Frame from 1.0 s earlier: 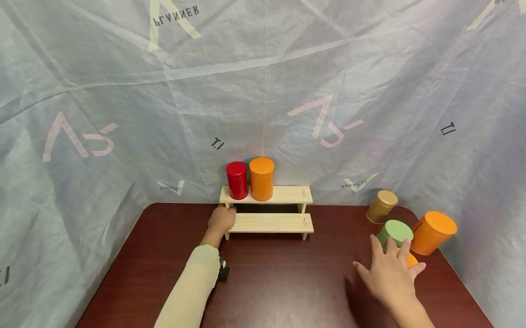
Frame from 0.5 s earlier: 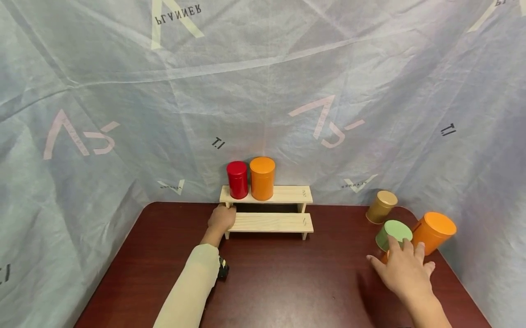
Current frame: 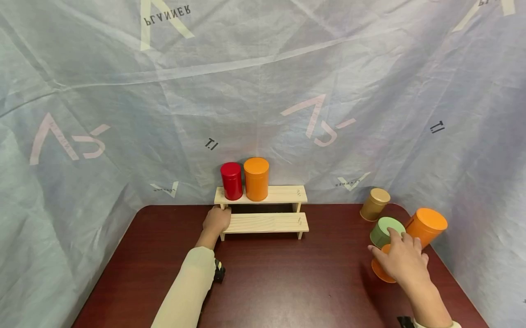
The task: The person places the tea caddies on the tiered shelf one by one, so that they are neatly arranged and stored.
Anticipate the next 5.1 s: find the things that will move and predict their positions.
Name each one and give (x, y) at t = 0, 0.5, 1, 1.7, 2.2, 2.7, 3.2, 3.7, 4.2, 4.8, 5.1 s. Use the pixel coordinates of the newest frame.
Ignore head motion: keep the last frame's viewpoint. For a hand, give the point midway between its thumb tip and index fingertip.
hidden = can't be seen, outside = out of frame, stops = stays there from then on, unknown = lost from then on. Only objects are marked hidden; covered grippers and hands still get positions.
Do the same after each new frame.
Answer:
tall orange tea caddy: (426, 228) (426, 228) (426, 228) (426, 228) (423, 227) (423, 228) (433, 221) (430, 216) (415, 215) (397, 217) (387, 222)
right hand: (382, 236) (390, 234) (406, 229) (427, 222) (427, 223) (430, 224) (443, 214) (440, 204) (434, 203) (421, 204) (407, 201)

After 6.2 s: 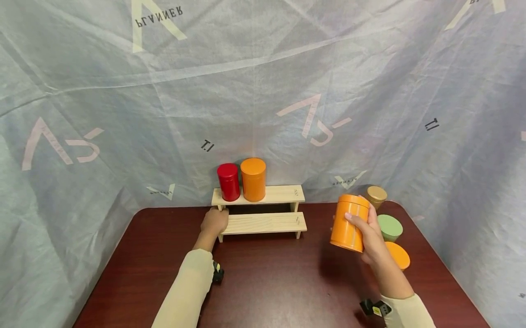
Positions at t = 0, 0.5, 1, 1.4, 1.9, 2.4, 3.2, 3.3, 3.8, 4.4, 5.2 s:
tall orange tea caddy: (350, 222) (330, 219) (318, 217) (310, 210) (301, 203) (298, 197) (288, 187) (287, 186) (284, 182) (282, 177) (282, 177)
right hand: (356, 205) (337, 204) (326, 203) (322, 200) (306, 198) (302, 193) (290, 184) (289, 183) (284, 180) stops

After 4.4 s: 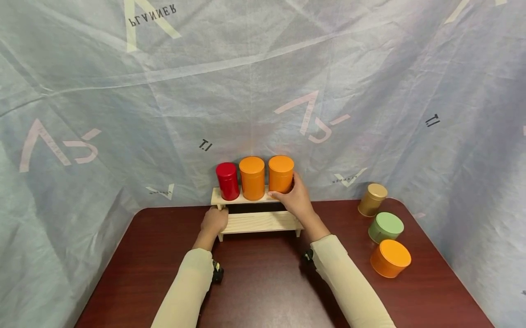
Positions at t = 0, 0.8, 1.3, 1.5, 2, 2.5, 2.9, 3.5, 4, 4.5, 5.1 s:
short orange tea caddy: (390, 259) (390, 259) (390, 259) (390, 259) (390, 259) (390, 259) (390, 259) (390, 259) (390, 259) (385, 257) (380, 256)
right hand: (280, 182) (284, 183) (290, 182) (291, 184) (301, 191) (315, 212) (325, 227) (353, 245) (368, 249) (382, 250) (379, 245)

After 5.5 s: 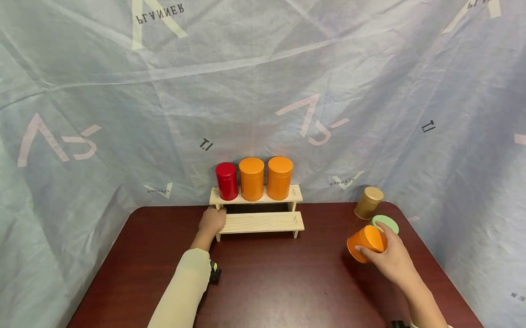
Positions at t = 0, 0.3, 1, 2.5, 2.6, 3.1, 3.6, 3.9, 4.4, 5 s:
short orange tea caddy: (367, 243) (366, 236) (356, 238) (326, 236) (326, 235) (324, 232) (324, 230) (321, 228) (311, 227) (302, 226)
right hand: (371, 233) (374, 227) (360, 229) (330, 228) (329, 227) (331, 224) (332, 220) (329, 221) (318, 220) (309, 219)

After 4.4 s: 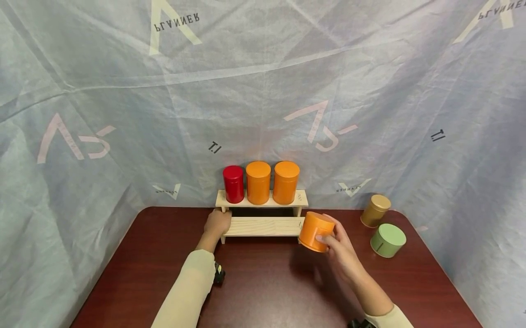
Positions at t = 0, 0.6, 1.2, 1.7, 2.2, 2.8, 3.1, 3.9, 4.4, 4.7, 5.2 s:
short orange tea caddy: (316, 232) (307, 231) (296, 231) (288, 233) (282, 233) (271, 234) (269, 233) (261, 232) (255, 228) (253, 227) (245, 227)
right hand: (323, 225) (314, 224) (303, 226) (295, 227) (288, 227) (278, 228) (276, 228) (266, 227) (259, 224) (256, 223) (247, 225)

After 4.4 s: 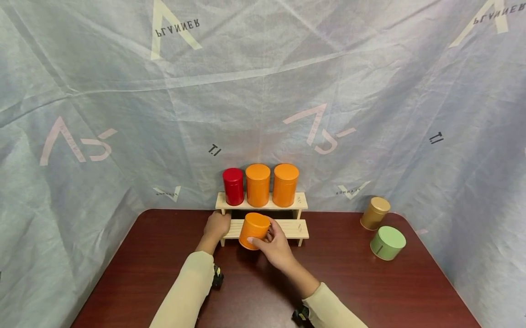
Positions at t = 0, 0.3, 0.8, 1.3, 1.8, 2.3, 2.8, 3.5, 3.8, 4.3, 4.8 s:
short orange tea caddy: (255, 231) (253, 229) (244, 230) (240, 224) (239, 222) stops
right hand: (259, 226) (256, 225) (247, 227) (245, 224) (245, 223) (243, 224) (241, 225) (241, 225) (241, 223) (247, 223) (262, 223)

